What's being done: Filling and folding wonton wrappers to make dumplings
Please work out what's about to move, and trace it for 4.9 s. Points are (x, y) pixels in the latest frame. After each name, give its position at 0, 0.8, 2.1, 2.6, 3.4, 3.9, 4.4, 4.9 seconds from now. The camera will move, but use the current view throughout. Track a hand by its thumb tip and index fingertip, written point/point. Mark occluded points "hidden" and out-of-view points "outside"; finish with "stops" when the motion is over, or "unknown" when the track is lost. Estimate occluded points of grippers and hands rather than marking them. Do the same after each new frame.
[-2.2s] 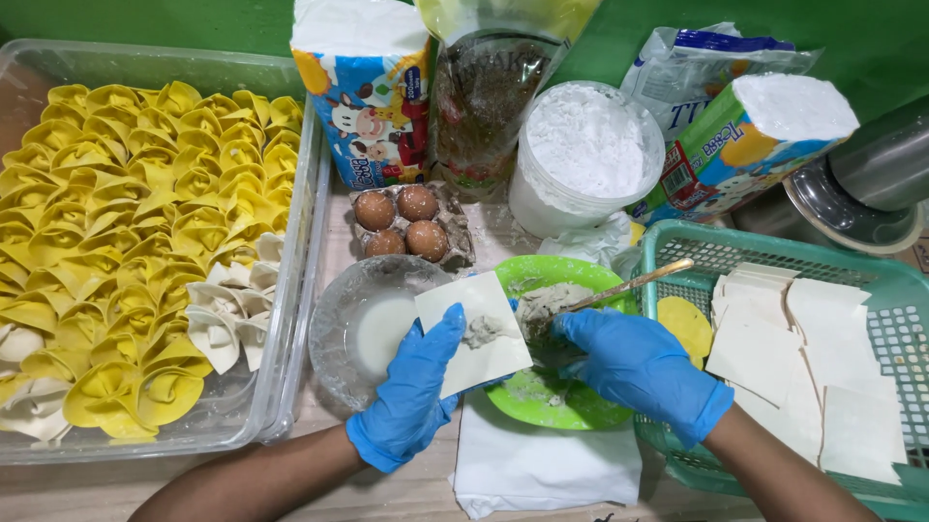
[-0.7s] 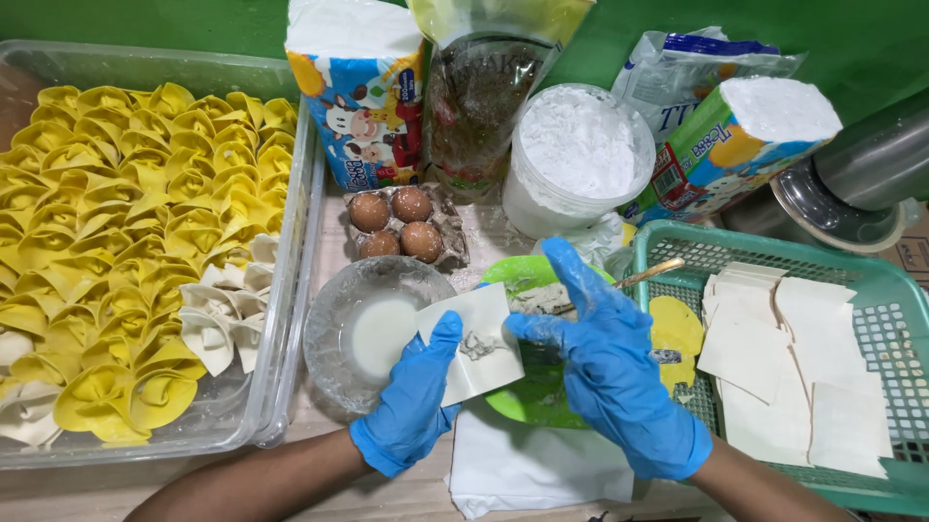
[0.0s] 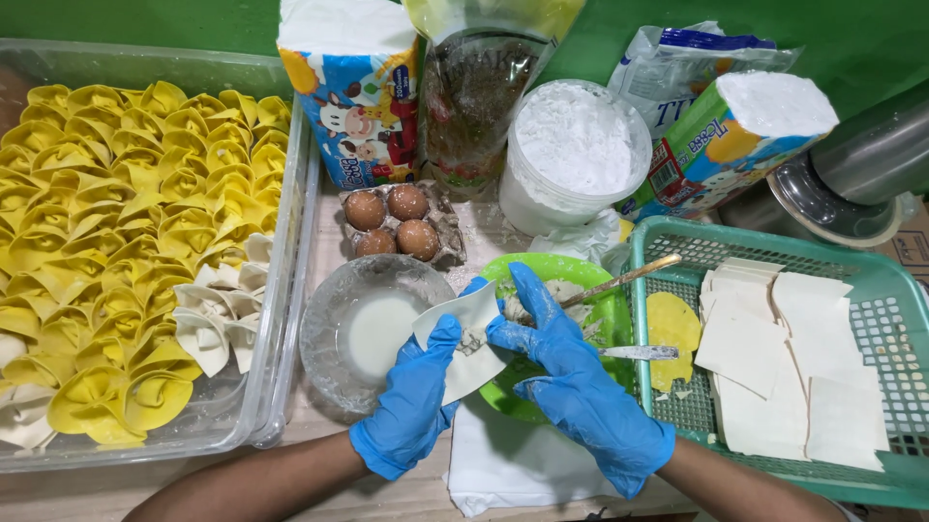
white wonton wrapper with filling: (464, 342) (465, 346) (473, 334) (473, 345) (477, 342) (485, 346) (487, 332) (495, 335)
left hand: (448, 321)/(465, 302) (432, 312)/(468, 295) (485, 341)/(496, 351) (481, 351)/(490, 328) (489, 348)/(485, 326) (474, 329)/(486, 312) (499, 337)/(498, 319) (504, 361)/(477, 366)
right hand: (518, 379)/(489, 324) (542, 358)/(508, 363) (486, 315)/(507, 327) (471, 336)/(475, 304) (497, 340)/(497, 331) (517, 310)/(504, 295) (484, 327)/(480, 314) (507, 331)/(515, 341)

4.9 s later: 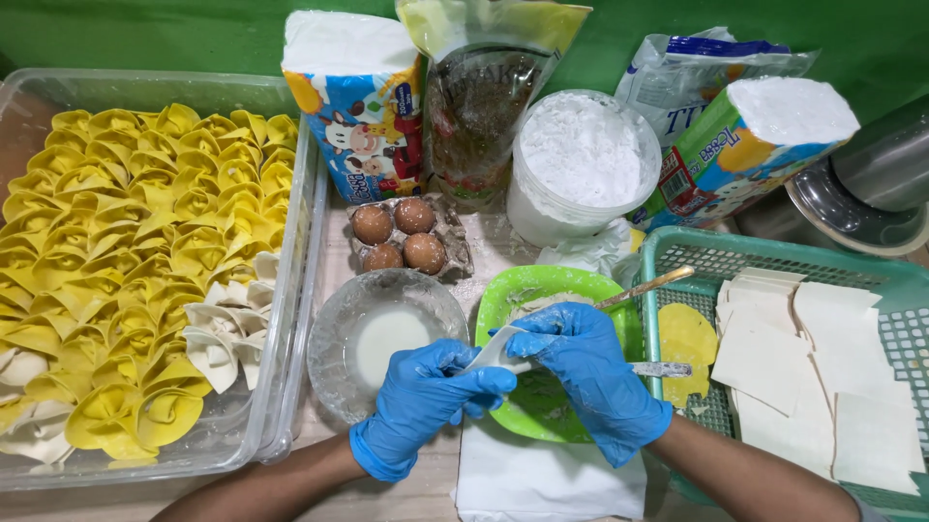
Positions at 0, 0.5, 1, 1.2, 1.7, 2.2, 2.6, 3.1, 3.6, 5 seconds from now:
white wonton wrapper with filling: (498, 349) (501, 361) (494, 347) (494, 356) (499, 372) (478, 348) (474, 352) (470, 360) (479, 352) (380, 350)
left hand: (507, 376)/(480, 381) (508, 371)/(507, 344) (495, 355)/(488, 344) (499, 358)/(492, 354) (494, 355)/(459, 370) (493, 357)/(490, 327) (484, 351)/(485, 336) (477, 344)/(481, 322) (474, 344)/(475, 321) (362, 340)/(359, 288)
right hand: (509, 346)/(518, 356) (520, 344)/(502, 336) (502, 344)/(520, 352) (500, 350)/(490, 336) (525, 334)/(503, 307) (490, 361)/(489, 328) (493, 366)/(485, 319) (493, 373)/(485, 340) (517, 335)/(508, 321) (428, 329)/(430, 322)

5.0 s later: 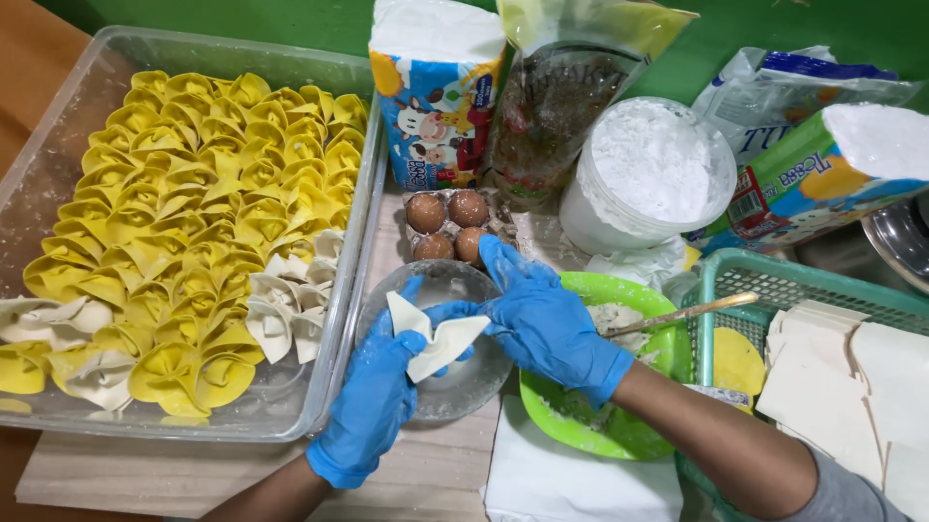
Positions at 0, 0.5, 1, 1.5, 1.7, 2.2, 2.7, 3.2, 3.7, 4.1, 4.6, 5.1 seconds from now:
white wonton wrapper with filling: (433, 342) (440, 355) (438, 346) (429, 347) (423, 336) (445, 351) (444, 361) (456, 370) (456, 361) (454, 365) (447, 374) (416, 315)
left hand: (419, 330)/(415, 277) (438, 360)/(441, 339) (433, 334)/(427, 293) (431, 335)/(440, 306) (407, 322)/(424, 285) (439, 343)/(439, 299) (447, 355)/(453, 338) (451, 361)/(450, 374) (464, 364)/(468, 326) (467, 372)/(468, 365) (457, 369)/(469, 354) (416, 437)/(411, 358)
right hand: (481, 327)/(481, 319) (469, 366)/(431, 329) (463, 354)/(456, 328) (477, 376)/(468, 336) (478, 357)/(463, 333) (467, 342)/(469, 344) (464, 352)/(445, 357) (463, 366)/(454, 322) (472, 352)/(455, 333) (469, 366)/(460, 357) (469, 364)/(463, 352) (442, 308)/(440, 298)

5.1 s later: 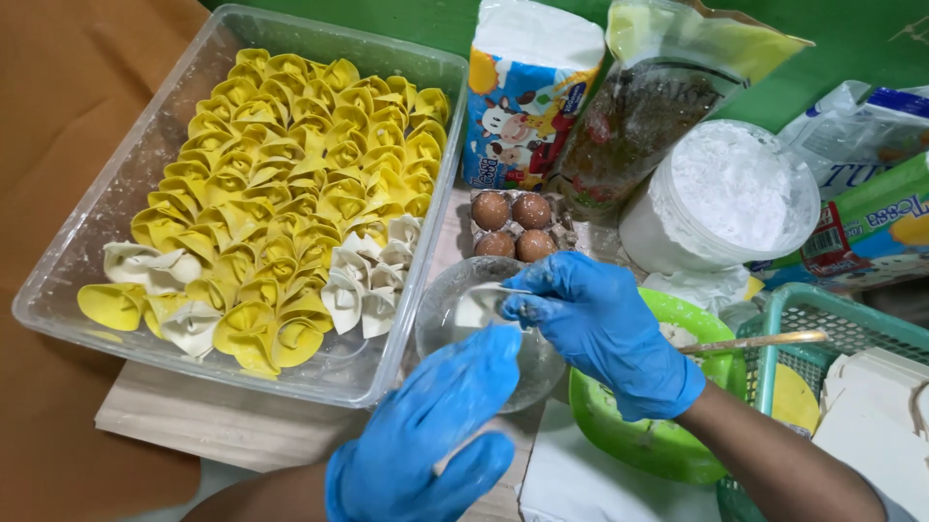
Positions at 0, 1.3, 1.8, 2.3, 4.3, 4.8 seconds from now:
white wonton wrapper with filling: (485, 306) (335, 329) (337, 335) (344, 331) stops
plain white square wonton wrapper: hidden hidden hidden outside outside (619, 374)
left hand: (481, 421)/(486, 345) (309, 359)/(305, 365) (286, 366)/(296, 362) (584, 465)/(570, 464) (548, 384)/(582, 364) (572, 400)/(594, 372)
right hand: (509, 303)/(508, 293) (326, 286)/(308, 274) (639, 320)/(616, 274) (674, 458)/(799, 334) outside (639, 419)/(601, 390)

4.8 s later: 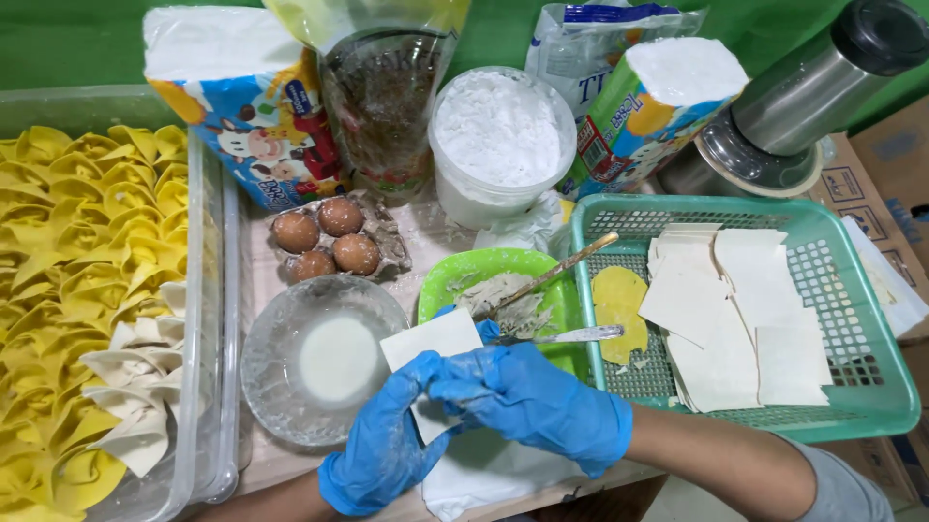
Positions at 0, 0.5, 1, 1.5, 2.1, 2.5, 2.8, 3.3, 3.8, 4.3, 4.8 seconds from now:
metal fork: (559, 338) (513, 335) (526, 337) (542, 296) stops
plain white square wonton wrapper: (433, 358) (432, 372) (411, 389) (246, 351) (225, 360) (264, 362) (277, 370) (231, 371) (269, 368) (315, 369) (319, 374)
left hand: (424, 390)/(444, 352) (435, 370)/(443, 332) (402, 372)/(422, 347) (257, 348)/(273, 297) (215, 360)/(240, 300) (329, 403)/(248, 360) (277, 367)/(318, 324) (213, 364)/(243, 306) (281, 364)/(317, 320) (341, 381)/(335, 341) (342, 385)/(340, 345)
right hand: (456, 395)/(422, 381) (568, 350)/(539, 347) (562, 343)/(551, 342) (365, 347)/(344, 295) (373, 355)/(359, 340) (333, 361)/(302, 345) (339, 377)/(297, 341) (378, 360)/(374, 351) (341, 396)/(285, 366) (338, 366)/(297, 330) (327, 385)/(284, 344)

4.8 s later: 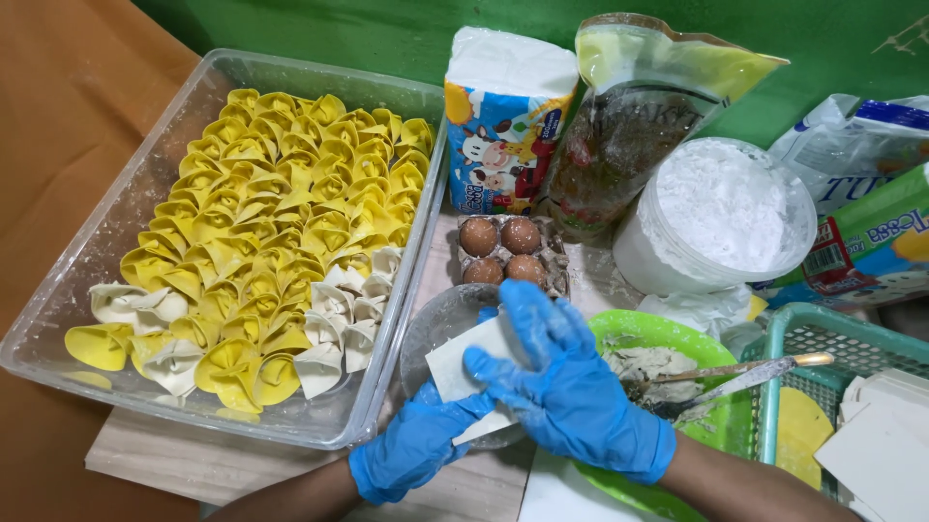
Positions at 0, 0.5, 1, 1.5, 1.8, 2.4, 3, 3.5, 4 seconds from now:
plain white square wonton wrapper: (478, 376) (452, 350) (458, 353) (463, 359) (448, 347) (442, 343) (464, 361) (479, 374) (448, 348)
left hand: (487, 393)/(488, 353) (451, 354)/(452, 318) (455, 357)/(454, 301) (482, 391)/(461, 333) (420, 338)/(438, 293) (404, 339)/(446, 316) (483, 398)/(439, 355) (479, 413)/(472, 353) (440, 352)/(443, 304)
right hand: (491, 390)/(469, 337) (520, 388)/(505, 348) (500, 398)/(464, 364) (499, 377)/(478, 328) (505, 380)/(474, 339) (506, 382)/(479, 335) (515, 396)/(468, 358) (499, 380)/(476, 333) (517, 391)/(501, 334)

